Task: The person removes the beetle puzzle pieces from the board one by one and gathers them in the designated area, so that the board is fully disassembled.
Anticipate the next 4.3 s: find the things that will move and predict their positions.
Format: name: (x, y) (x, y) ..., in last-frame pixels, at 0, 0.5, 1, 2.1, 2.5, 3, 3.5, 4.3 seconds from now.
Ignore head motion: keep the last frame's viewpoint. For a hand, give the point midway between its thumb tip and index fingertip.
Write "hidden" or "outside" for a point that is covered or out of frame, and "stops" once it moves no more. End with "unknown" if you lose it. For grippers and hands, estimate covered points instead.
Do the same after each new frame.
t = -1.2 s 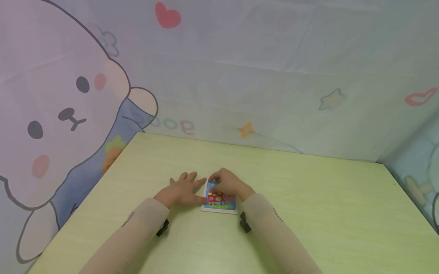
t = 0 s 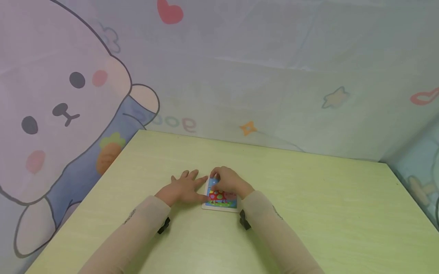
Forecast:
blue corner puzzle piece: (213, 183) (214, 182) (216, 181) (254, 175) (258, 177) (258, 174) (258, 174) hidden
right hand: (210, 181) (211, 179) (215, 176) (252, 169) (254, 171) (254, 169) (254, 165) (229, 167)

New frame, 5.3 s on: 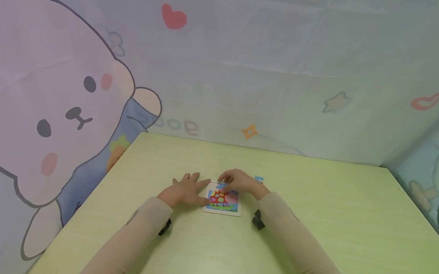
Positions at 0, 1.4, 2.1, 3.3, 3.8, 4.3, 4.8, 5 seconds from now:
blue and red edge puzzle piece: (222, 186) (223, 186) (223, 185) (223, 185) (224, 184) (242, 178) (267, 177) (271, 178)
right hand: (218, 183) (218, 186) (219, 184) (221, 182) (222, 181) (239, 174) (262, 172) (265, 174)

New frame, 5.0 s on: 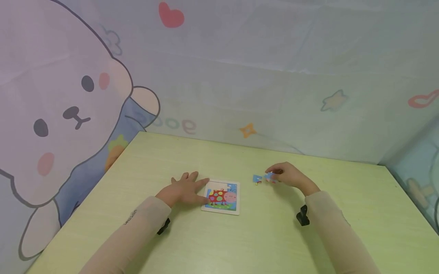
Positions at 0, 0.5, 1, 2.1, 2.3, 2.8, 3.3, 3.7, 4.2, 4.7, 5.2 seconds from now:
right hand: (264, 172) (267, 176) (267, 176) (257, 171) (248, 171) (233, 176) (227, 183) (227, 187) (228, 188) (228, 188) (230, 185)

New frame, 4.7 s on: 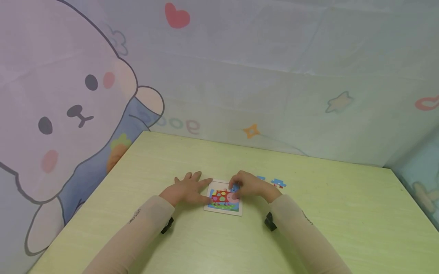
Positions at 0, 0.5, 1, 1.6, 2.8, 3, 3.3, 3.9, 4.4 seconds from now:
blue white-dotted corner puzzle piece: (235, 189) (235, 188) (235, 191) (252, 186) (297, 190) stops
right hand: (229, 190) (231, 187) (233, 185) (250, 180) (290, 182) (291, 183) (291, 184) (288, 180) (261, 175)

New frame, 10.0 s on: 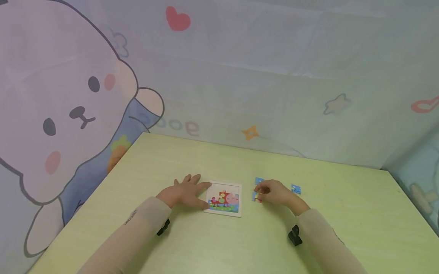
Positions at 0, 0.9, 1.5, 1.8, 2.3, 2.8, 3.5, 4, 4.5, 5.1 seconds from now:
red spotted puzzle piece: (224, 197) (224, 197) (224, 197) (224, 197) (223, 197) (224, 196) (225, 194) (225, 195) (241, 193) (270, 195)
right hand: (253, 191) (244, 182) (229, 185) (224, 188) (221, 192) (220, 194) (221, 192) (223, 190) (239, 187) (264, 190)

